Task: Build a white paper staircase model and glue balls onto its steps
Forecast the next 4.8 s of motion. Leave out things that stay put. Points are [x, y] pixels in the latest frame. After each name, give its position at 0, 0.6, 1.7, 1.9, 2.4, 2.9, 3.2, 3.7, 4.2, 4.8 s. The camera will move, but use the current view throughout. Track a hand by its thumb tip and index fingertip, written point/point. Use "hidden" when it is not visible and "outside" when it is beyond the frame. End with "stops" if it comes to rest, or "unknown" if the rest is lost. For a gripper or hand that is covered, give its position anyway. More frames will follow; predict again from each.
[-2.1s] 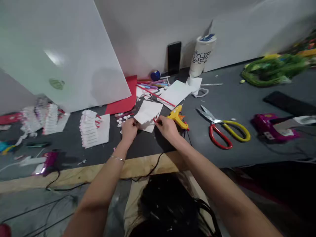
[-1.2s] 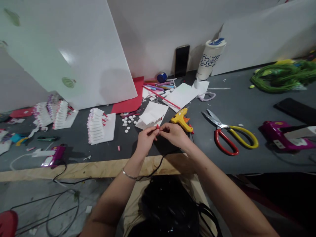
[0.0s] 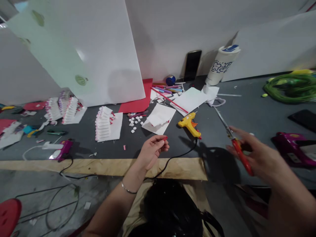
scissors with red and yellow handles: [217, 146] [192, 160] [195, 164] [195, 164] [195, 162] [216, 135] [214, 133] stops
short red straw piece: [163, 138] [168, 145] [174, 147] [174, 146] [172, 147] [170, 140] [165, 137] [167, 138] [167, 135] [167, 125]
left hand: [166, 142]/[164, 139] [173, 147]/[168, 146] [179, 150]/[173, 151] [179, 149]/[173, 151] [179, 149]/[173, 150] [173, 142]/[171, 141] [166, 138]/[164, 139] [167, 140]/[168, 140] [165, 137]/[167, 137] [159, 138]/[162, 133]

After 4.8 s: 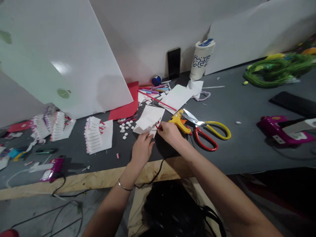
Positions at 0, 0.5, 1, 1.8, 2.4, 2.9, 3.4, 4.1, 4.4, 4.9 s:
left hand: [152, 142]/[154, 136] [152, 142]/[155, 136] [145, 131]/[144, 123] [147, 127]/[151, 121] [147, 128]/[150, 121] [147, 127]/[150, 121] [148, 129]/[150, 121] [147, 129]/[149, 122] [147, 128]/[149, 122] [146, 130]/[148, 120]

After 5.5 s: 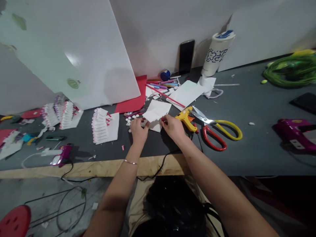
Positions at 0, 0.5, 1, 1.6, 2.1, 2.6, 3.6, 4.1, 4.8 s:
left hand: [146, 123]/[145, 122] [146, 123]/[146, 124] [146, 123]/[146, 124] [159, 123]/[161, 114] [159, 119]/[163, 114] [159, 120]/[162, 114] [148, 132]/[150, 130] [150, 122]/[155, 115] [144, 122]/[148, 116]
right hand: [163, 122]/[162, 121] [162, 123]/[162, 121] [162, 122]/[161, 122] [162, 122]/[161, 121] [161, 120]/[160, 121] [161, 121]/[160, 120] [171, 125]/[166, 127] [162, 123]/[162, 122] [166, 125]/[166, 127]

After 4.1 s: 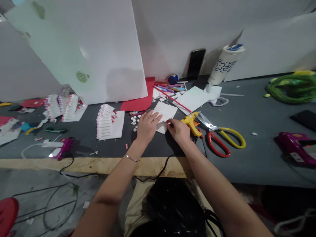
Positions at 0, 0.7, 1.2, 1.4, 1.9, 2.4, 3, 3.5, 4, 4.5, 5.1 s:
short red straw piece: [167, 122] [171, 125] [169, 127] [166, 124] [160, 124] stops
left hand: [157, 122]/[162, 116] [150, 122]/[155, 116] [153, 125]/[160, 118] [154, 124]/[160, 118] [155, 124]/[158, 119] [156, 124]/[159, 119] [156, 125]/[159, 119] [155, 126]/[159, 120] [151, 127]/[153, 121] [157, 128]/[156, 126] [158, 126]/[158, 126]
right hand: [168, 124]/[167, 123] [172, 127]/[171, 129] [169, 128]/[168, 129] [166, 126]/[165, 128] [161, 127]/[161, 127] [161, 126]/[160, 126] [160, 126]/[158, 126] [159, 128]/[158, 127] [159, 127]/[159, 128] [160, 128]/[159, 129] [165, 133]/[159, 127]

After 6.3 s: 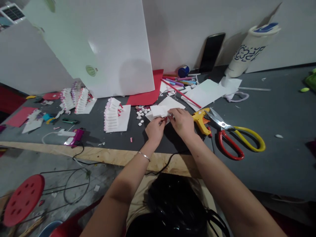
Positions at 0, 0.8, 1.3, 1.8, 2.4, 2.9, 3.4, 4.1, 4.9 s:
left hand: [164, 121]/[164, 120] [165, 120]/[164, 120] [165, 120]/[164, 120] [165, 121]/[164, 120] [165, 121]/[164, 120] [153, 122]/[154, 121] [151, 125]/[155, 123] [154, 121]/[165, 111] [157, 121]/[167, 112]
right hand: [169, 117]/[168, 114] [170, 116]/[166, 112] [170, 117]/[166, 111] [178, 119]/[171, 109] [180, 118]/[173, 107] [182, 120]/[177, 120] [176, 134]/[167, 127] [180, 130]/[177, 124] [178, 129]/[176, 123]

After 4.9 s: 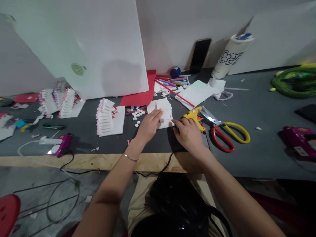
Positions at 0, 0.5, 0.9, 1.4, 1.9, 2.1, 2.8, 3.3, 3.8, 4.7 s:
white paper staircase model: [162, 113] [162, 112] [161, 112] [160, 113] [160, 113] [160, 112] [160, 115] [165, 116] [167, 118] [167, 118]
left hand: [155, 122]/[164, 112] [155, 119]/[163, 109] [154, 122]/[153, 120] [156, 123]/[156, 122] [159, 125]/[155, 120] [159, 127]/[154, 121] [161, 132]/[158, 126] [168, 132]/[165, 127] [155, 120]/[156, 113] [160, 124]/[160, 114]
right hand: [175, 128]/[172, 122] [174, 123]/[172, 123] [169, 121]/[167, 112] [170, 119]/[166, 115] [177, 122]/[173, 120] [177, 122]/[173, 123] [178, 123]/[173, 124] [194, 127]/[192, 126] [187, 127]/[186, 125] [172, 127]/[174, 127]

